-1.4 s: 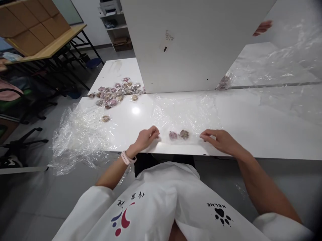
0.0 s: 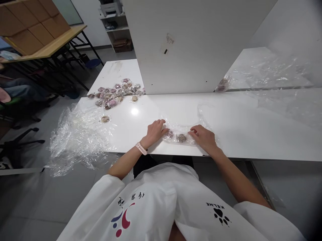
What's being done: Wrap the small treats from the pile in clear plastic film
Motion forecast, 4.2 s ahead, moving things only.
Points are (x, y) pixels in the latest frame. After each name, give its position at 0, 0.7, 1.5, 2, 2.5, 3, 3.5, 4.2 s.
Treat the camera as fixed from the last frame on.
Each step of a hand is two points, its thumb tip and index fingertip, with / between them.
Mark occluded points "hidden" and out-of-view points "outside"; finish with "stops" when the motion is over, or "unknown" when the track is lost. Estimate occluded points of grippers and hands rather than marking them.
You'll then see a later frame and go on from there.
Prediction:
clear plastic film sheet: (180, 134) (178, 131) (189, 135) (188, 138) (192, 148) (196, 133) (222, 83) (220, 83)
pink wrapped treat: (170, 135) (170, 132) (186, 137) (185, 140) hidden hidden hidden hidden
clear plastic film sheet: (284, 107) (284, 107) (284, 107) (284, 107) (284, 107) (284, 107) (284, 107) (266, 121)
left hand: (169, 130)/(166, 127) (163, 126)/(164, 122) (184, 131)/(186, 132) (179, 131)/(178, 128) (195, 140)/(199, 142) (182, 139)/(183, 127) (166, 141)/(166, 132) (166, 141)/(166, 134)
right hand: (190, 132)/(191, 133) (194, 128)/(193, 127) (197, 135)/(188, 133) (188, 146)/(187, 136) (187, 144)/(187, 139) (201, 132)/(202, 128) (223, 82)/(225, 77) (236, 124)/(238, 122)

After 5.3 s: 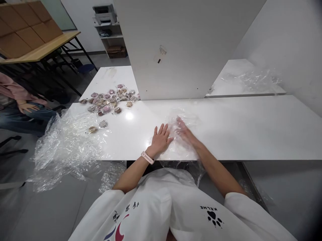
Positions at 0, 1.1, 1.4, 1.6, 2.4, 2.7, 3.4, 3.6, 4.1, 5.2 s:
clear plastic film sheet: (180, 137) (170, 134) (170, 133) (170, 131) (175, 132) (176, 134) (172, 133) (171, 134) (172, 122) (170, 133)
golden wrapped treat: (129, 104) (129, 104) (129, 104) (129, 104) (129, 104) (129, 104) (129, 104) (129, 104) (175, 129) (176, 132)
dark brown wrapped treat: (118, 110) (118, 110) (118, 110) (118, 110) (127, 114) (136, 121) (167, 143) (167, 143) (166, 127) (164, 136)
left hand: (172, 138)/(172, 128) (134, 137)/(136, 128) (158, 130)/(157, 124) (138, 112)/(137, 111) (127, 117)/(129, 115) (165, 130)/(169, 127) (152, 161)/(155, 151) (148, 157)/(148, 157) (146, 116)/(147, 117) (159, 132)/(158, 131)

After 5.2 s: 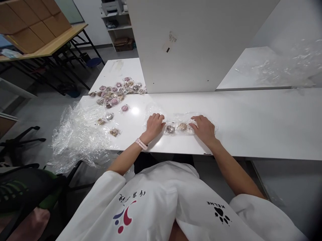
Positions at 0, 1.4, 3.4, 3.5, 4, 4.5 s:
clear plastic film sheet: (177, 125) (190, 126) (246, 77) (246, 77) (246, 77) hidden
golden wrapped treat: (182, 127) (192, 127) hidden hidden hidden hidden
dark brown wrapped treat: (170, 129) (185, 129) hidden hidden hidden hidden
clear plastic film sheet: hidden hidden hidden (266, 120) (206, 132) (206, 132)
left hand: (165, 125)/(164, 124) (184, 125)/(185, 127) (174, 137)/(175, 127) (183, 135)/(185, 125) (171, 145)/(176, 133) (171, 141)/(173, 135)
right hand: (190, 124)/(190, 123) (194, 130)/(191, 124) unknown

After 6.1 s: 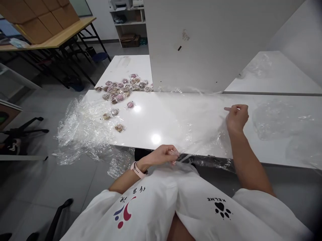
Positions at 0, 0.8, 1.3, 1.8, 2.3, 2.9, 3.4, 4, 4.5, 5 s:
clear plastic film sheet: (204, 134) (192, 125) (193, 125) (197, 125) (195, 124) (196, 118) (192, 118) (189, 121) (185, 123) (186, 118)
light brown wrapped treat: (119, 128) (119, 128) (119, 128) (119, 128) (119, 128) (180, 130) (182, 127) (179, 129) (178, 128) (179, 118)
pink wrapped treat: (130, 104) (130, 104) (132, 106) (195, 136) (191, 137) (192, 133) (192, 129) (189, 131) (191, 128) (192, 120)
left hand: (178, 159)/(179, 154) (123, 116)/(128, 113) (138, 100)/(134, 102) (190, 138)/(197, 132) (160, 149)/(166, 147) (167, 120)/(174, 118) (181, 126)/(180, 125) (176, 132)/(176, 131) (174, 128)/(180, 122) (174, 114)/(171, 116)
right hand: (232, 107)/(233, 108) (183, 136)/(180, 127) (189, 137)/(186, 127) (204, 127)/(203, 119) (206, 158)/(200, 153) (206, 130)/(202, 127) (197, 130)/(192, 129) (198, 136)/(193, 134) (194, 127)/(193, 122) (193, 117)/(193, 121)

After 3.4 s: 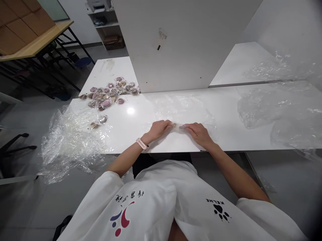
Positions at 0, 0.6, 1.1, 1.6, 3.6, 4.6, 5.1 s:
clear plastic film sheet: (180, 116) (176, 120) (173, 123) (175, 117) (214, 80) stops
light brown wrapped treat: (174, 125) (171, 129) (170, 127) (170, 117) hidden hidden hidden
pink wrapped treat: (183, 127) (180, 130) (181, 126) (182, 118) hidden hidden hidden
clear plastic film sheet: (259, 108) (259, 108) (259, 108) (259, 108) (259, 108) (162, 125) (184, 128)
left hand: (171, 125)/(171, 124) (167, 132)/(167, 131) (164, 128)/(170, 122) (163, 114)/(161, 116) (156, 137)/(155, 128) (152, 124)/(157, 123) (158, 130)/(162, 132)
right hand: (186, 127)/(183, 127) (189, 133)/(184, 131) (184, 125)/(183, 120) (182, 115)/(183, 119) (214, 76)/(219, 71) (165, 146)/(164, 137) (189, 120)/(186, 121)

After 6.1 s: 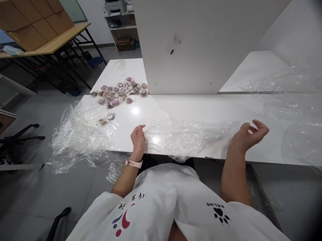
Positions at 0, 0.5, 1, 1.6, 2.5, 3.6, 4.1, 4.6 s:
clear plastic film sheet: (189, 136) (182, 140) (184, 134) (176, 125) (176, 126) (180, 122) (176, 121) (176, 122)
golden wrapped treat: (103, 121) (103, 121) (103, 121) hidden hidden (181, 136) (180, 134) (180, 132)
silver-grey wrapped treat: (111, 116) (111, 116) (111, 116) (111, 116) (111, 116) (111, 116) (190, 133) (191, 130)
left hand: (143, 124)/(147, 127) (141, 127)/(145, 129) (137, 132)/(130, 123) (117, 114)/(110, 111) (122, 105)/(118, 104) (185, 154)/(180, 143) (173, 131)/(174, 128) (176, 136)/(175, 134)
right hand: (238, 121)/(242, 119) (193, 136)/(193, 137) (260, 148)/(256, 140) (188, 123)/(186, 116) (187, 123)/(186, 116) (205, 133)/(203, 136) (190, 131)/(186, 126) (198, 134)/(192, 128)

